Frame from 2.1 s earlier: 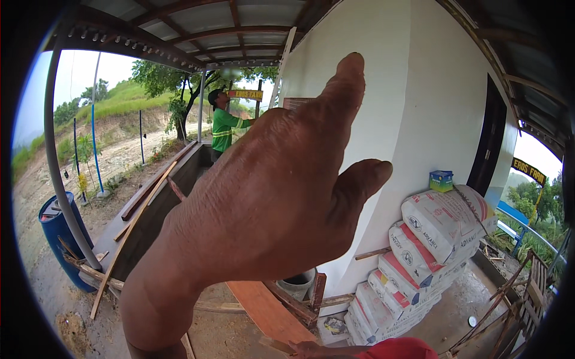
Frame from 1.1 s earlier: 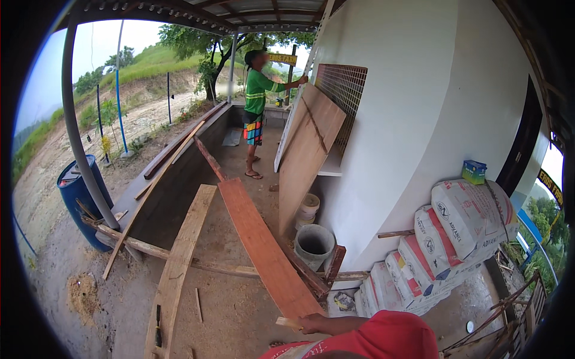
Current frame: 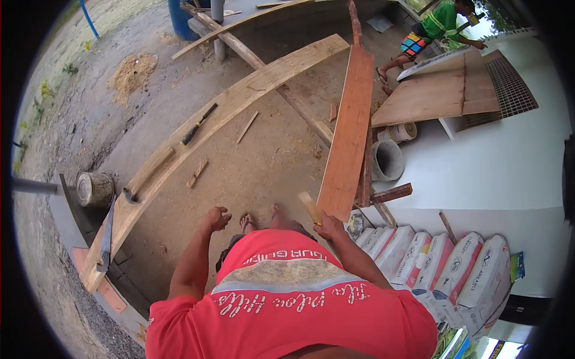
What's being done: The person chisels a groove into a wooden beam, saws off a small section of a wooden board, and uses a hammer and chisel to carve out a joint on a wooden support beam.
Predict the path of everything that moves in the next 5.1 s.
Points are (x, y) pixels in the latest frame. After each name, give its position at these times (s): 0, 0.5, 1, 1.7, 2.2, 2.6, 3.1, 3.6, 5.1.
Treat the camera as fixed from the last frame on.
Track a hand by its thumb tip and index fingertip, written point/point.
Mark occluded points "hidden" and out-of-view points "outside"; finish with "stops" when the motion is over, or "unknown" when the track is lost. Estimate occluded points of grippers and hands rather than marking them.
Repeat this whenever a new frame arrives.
short light wooden strip: (311, 208) (274, 165) (233, 119) (144, 200) (120, 225) (126, 219) (132, 201) stops
hand saw with black handle: (108, 235) (108, 235) (108, 235) (108, 235) (110, 244) (103, 261) (118, 246) (136, 257) (138, 250)
yellow pencil: (317, 224) (289, 178) (245, 118) (152, 191) (125, 221) (130, 217) (119, 224) (120, 221) (122, 218)
left hand: (229, 217)/(225, 213) (219, 234)/(216, 231) (210, 211)/(208, 214) (144, 284)/(137, 282) (115, 271)/(105, 261) (120, 278)/(115, 275) (144, 273)/(137, 270) (144, 268)/(138, 264) (156, 277)/(152, 275)
right hand: (317, 228)/(323, 216) (289, 179)/(286, 158) (246, 120)/(234, 111) (153, 190)/(144, 187) (126, 222)/(120, 217) (131, 216)/(125, 212) (120, 227)/(121, 220) (119, 224)/(122, 218) (120, 222)/(122, 215)

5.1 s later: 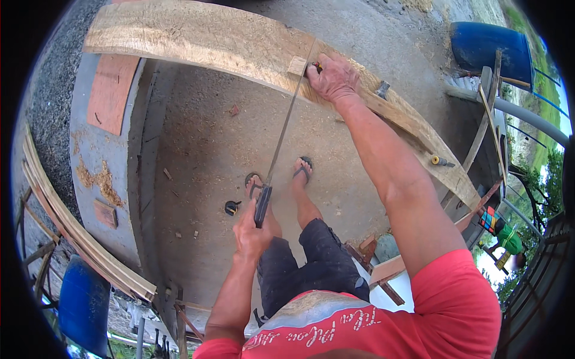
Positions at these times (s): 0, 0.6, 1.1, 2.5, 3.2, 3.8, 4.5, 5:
short light wooden strip: (372, 102) (350, 95) (347, 95) (346, 93) (355, 95) (334, 89) (345, 98) (345, 98)
hand saw with black handle: (283, 135) (279, 100) (281, 91) (284, 95) (196, 60) (155, 22) (180, 47) (180, 47)
chisel with black and yellow handle: (441, 162) (441, 162) (441, 162) (441, 162) (441, 162) (441, 162) (443, 164) (427, 111)
yellow pencil: (318, 68) (300, 63) (295, 64) (297, 63) (306, 65) (288, 60) (446, 173) (422, 150)
left hand: (265, 202)/(259, 188) (265, 153)/(261, 141) (264, 154)/(260, 137) (267, 150)/(258, 135) (201, 114)/(181, 98) (163, 74)/(148, 57) (326, 146)/(313, 130) (430, 161)/(417, 156)
right hand: (310, 65)/(319, 65) (294, 66)/(304, 63) (293, 66)/(300, 64) (293, 67)/(302, 64) (302, 67)/(311, 64) (291, 65)/(298, 63) (442, 163)/(438, 176) (446, 142)/(438, 142)

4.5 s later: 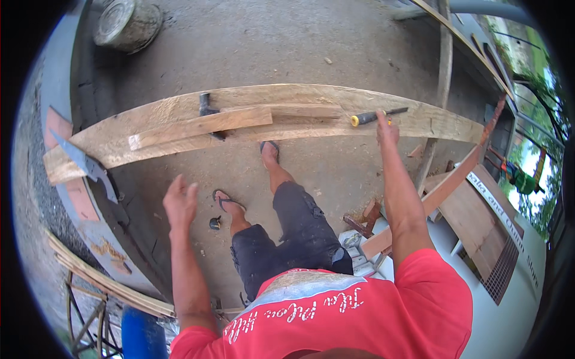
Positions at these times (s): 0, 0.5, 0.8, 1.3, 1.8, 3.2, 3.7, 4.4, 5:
chisel with black and yellow handle: (376, 116) (238, 106) (148, 124) (145, 152) (140, 240) (83, 200) (85, 183) (83, 182) (90, 181)
claw hammer with wooden handle: (277, 110) (277, 110) (208, 113) (343, 122) (187, 209) (177, 256) (114, 240) hidden hidden
yellow pencil: (390, 122) (325, 118) (274, 119) (377, 143) (202, 220) hidden hidden hidden hidden
left hand: (193, 186)/(181, 176) (291, 152)/(278, 152) (183, 140)/(175, 148) (181, 169)/(176, 173) (182, 241)/(171, 227) (163, 248)/(167, 249) (115, 241)/(110, 245) (69, 230)/(71, 228) (78, 232)/(78, 232)
right hand: (377, 113)/(382, 129) (306, 114)/(304, 116) (276, 128)/(275, 111) (370, 149)/(377, 138) (195, 237)/(195, 212) (95, 196)/(95, 183) (94, 185)/(94, 177) (93, 182)/(94, 174) (99, 182)/(99, 174)

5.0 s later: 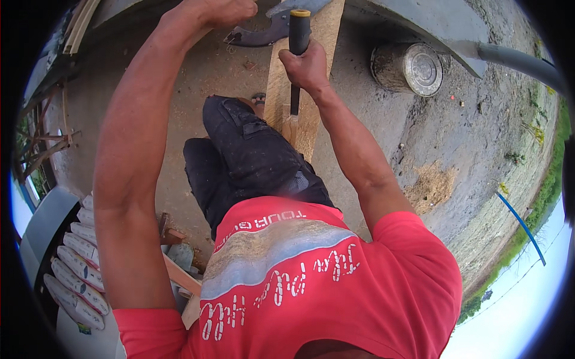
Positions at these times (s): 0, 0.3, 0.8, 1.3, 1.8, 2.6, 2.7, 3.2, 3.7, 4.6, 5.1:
chisel with black and yellow handle: (297, 61) (303, 57) (301, 57) (303, 59) (302, 57) (299, 57) (299, 58) (302, 60) (322, 56) (314, 61) (309, 63)
claw hammer with wooden handle: hidden (199, 42) (265, 8) (261, 6) (258, 4) (228, 19) (228, 19) (231, 18) (257, 3) (241, 15) (237, 16)
left hand: (246, 4)/outside (248, 8)/outside (258, 3)/outside (249, 5)/(250, 1) (248, 9)/(247, 6) (243, 18)/(244, 13) (239, 8)/(241, 3) (241, 16)/(242, 13) (248, 11)/(244, 5) (271, 11)/(269, 7) (262, 11)/(260, 6)
right hand: (284, 52)/(292, 51) (289, 48)/(297, 46) (288, 48)/(296, 46) (291, 48)/(299, 48) (289, 47)/(296, 48) (286, 48)/(293, 54) (287, 47)/(295, 52) (290, 49)/(298, 52) (305, 43)/(313, 50) (303, 48)/(308, 52) (298, 50)/(304, 52)

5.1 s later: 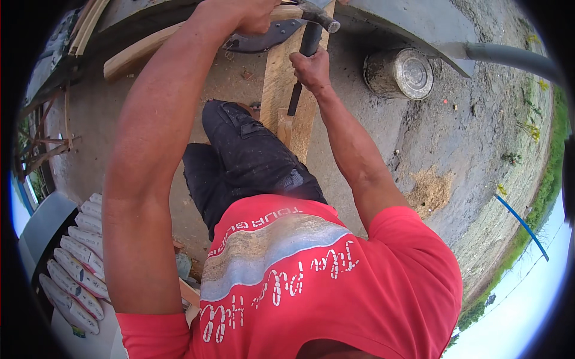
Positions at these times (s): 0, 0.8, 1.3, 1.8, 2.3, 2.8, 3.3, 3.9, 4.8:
chisel with black and yellow handle: (304, 66) (296, 63) (295, 64) stops
claw hammer with wooden handle: (238, 20) (223, 21) (108, 106) (195, 30) (207, 32) (219, 35) hidden hidden (212, 31)
left hand: (260, 16)/(259, 12) (234, 17)/(234, 11) (229, 3)/outside (231, 1)/(232, 5) (233, 17)/(234, 10) (236, 27)/(243, 19) (230, 8)/outside (235, 17)/(238, 16) (224, 27)/(231, 16)
right hand: (294, 55)/(299, 57) (285, 51)/(293, 56) (284, 53)/(292, 56) (278, 58)/(286, 60) (277, 58)/(285, 56) stops

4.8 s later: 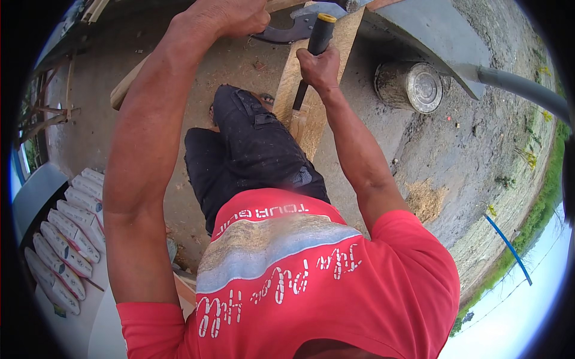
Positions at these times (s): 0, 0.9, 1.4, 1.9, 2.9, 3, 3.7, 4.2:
chisel with black and yellow handle: (312, 62) (310, 63) (314, 65) (332, 61) (326, 68) (328, 65) (327, 64) (323, 62)
claw hammer with wooden handle: (247, 14) (126, 76) (246, 11) (264, 9) (268, 15) (266, 9) (273, 11) (265, 18)
left hand: (262, 13)/(269, 3) (260, 6)/(268, 2) (261, 7)/outside (274, 5)/outside (292, 16)/(295, 13) (298, 11)/(301, 6) (294, 15)/(296, 11) (284, 15)/(288, 13)
right hand: (301, 51)/(309, 53) (299, 55)/(307, 55) (304, 55)/(312, 56) (322, 46)/(329, 51) (319, 52)/(325, 56) (319, 52)/(326, 56) (318, 52)/(324, 55) (317, 49)/(322, 50)

